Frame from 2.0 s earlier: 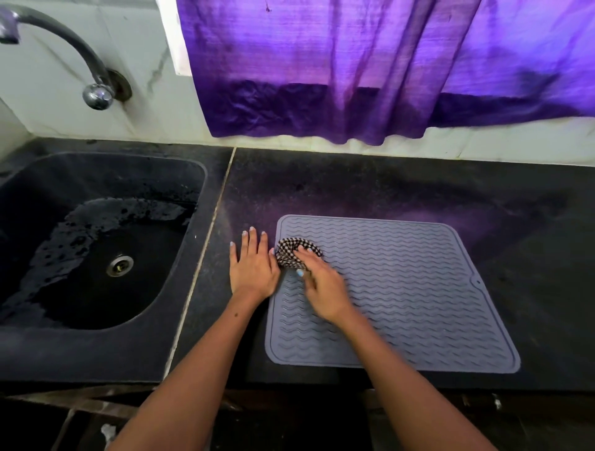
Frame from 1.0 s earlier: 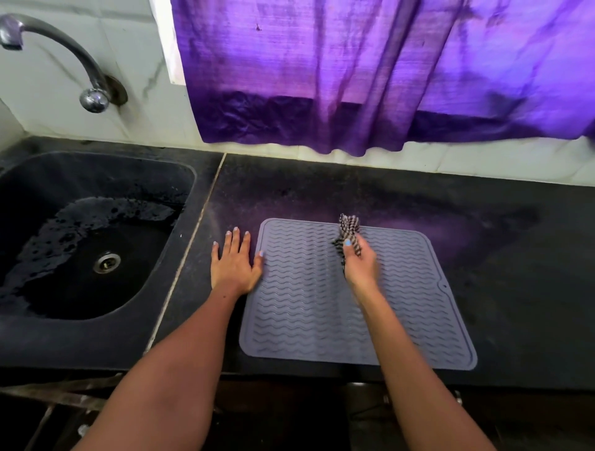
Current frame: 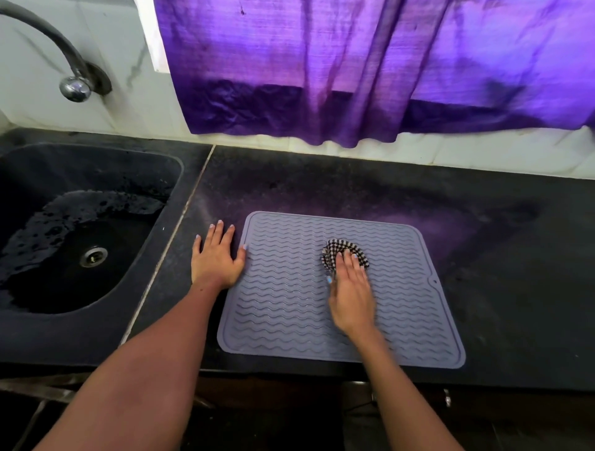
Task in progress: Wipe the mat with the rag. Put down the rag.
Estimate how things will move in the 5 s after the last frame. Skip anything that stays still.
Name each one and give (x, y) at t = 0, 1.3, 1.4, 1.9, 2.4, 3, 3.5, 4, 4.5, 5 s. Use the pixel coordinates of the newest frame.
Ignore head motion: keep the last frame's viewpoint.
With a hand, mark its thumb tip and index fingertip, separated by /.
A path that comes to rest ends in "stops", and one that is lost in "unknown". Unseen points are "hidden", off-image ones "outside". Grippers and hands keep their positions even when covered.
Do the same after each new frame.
black and white checkered rag: (344, 257) (415, 257) (412, 260) (449, 255) (428, 289) (432, 305) (369, 298) (274, 290) (286, 285) (183, 277)
left hand: (243, 243)/(229, 224) (243, 243)/(229, 224) (243, 244)/(229, 224) (243, 244)/(230, 225) (243, 246)/(229, 226) (234, 279)/(227, 254) (224, 313)/(219, 277) (221, 314)/(217, 278) (221, 297)/(217, 279) (174, 275)/(182, 261)
right hand: (337, 278)/(343, 247) (410, 272)/(417, 250) (398, 278)/(410, 252) (443, 267)/(448, 255) (430, 293)/(422, 278) (421, 321)/(427, 299) (355, 324)/(366, 291) (270, 315)/(276, 276) (290, 274)/(275, 274) (196, 284)/(176, 266)

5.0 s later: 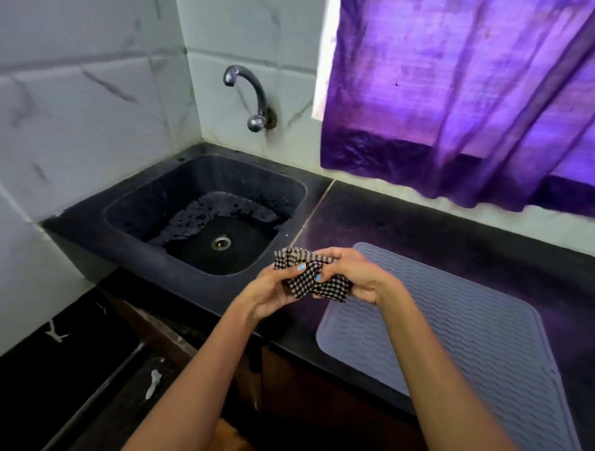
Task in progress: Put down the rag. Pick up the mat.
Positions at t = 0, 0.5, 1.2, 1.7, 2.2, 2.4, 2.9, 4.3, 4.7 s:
black and white checkered rag: (311, 273) (240, 198) (208, 162) (204, 149) (203, 144) (202, 144) (201, 141) (205, 148) (205, 148)
left hand: (307, 269)/(309, 261) (233, 205)/(218, 183) (206, 163)/(208, 160) (203, 135)/(205, 151) (203, 144)/(200, 145) (199, 146)/(188, 138) (202, 150)/(199, 141) (360, 271)/(346, 266) (358, 279)/(340, 273)
right hand: (320, 281)/(308, 263) (234, 191)/(234, 178) (208, 161)/(214, 158) (209, 148)/(203, 144) (210, 153)/(205, 143) (214, 158)/(206, 145) (214, 147)/(215, 138) (496, 321)/(515, 317) (524, 354)/(560, 367)

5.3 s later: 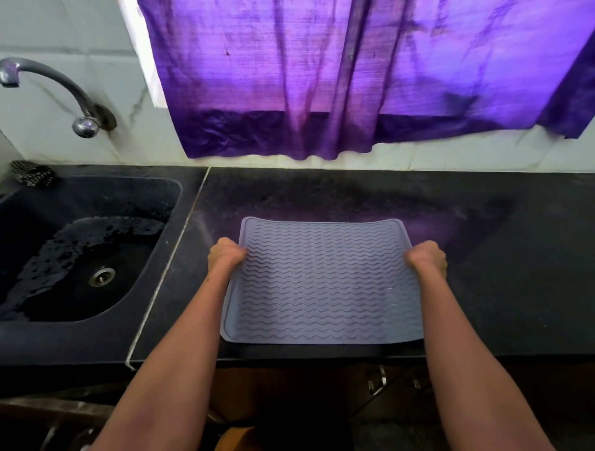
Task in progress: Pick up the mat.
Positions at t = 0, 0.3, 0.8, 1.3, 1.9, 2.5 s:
gray silicone drying mat: (325, 281) (327, 274) (268, 208) (225, 207) (239, 235) (226, 223)
left hand: (242, 250)/(236, 253) (243, 240)/(245, 242) (219, 243)/(202, 236) (212, 250)/(190, 241) (213, 271)/(208, 271) (219, 251)/(213, 240)
right hand: (417, 254)/(424, 255) (406, 216)/(409, 217) (305, 136)/(299, 130) (234, 134)/(227, 129) (247, 159)/(237, 153) (266, 234)/(268, 233)

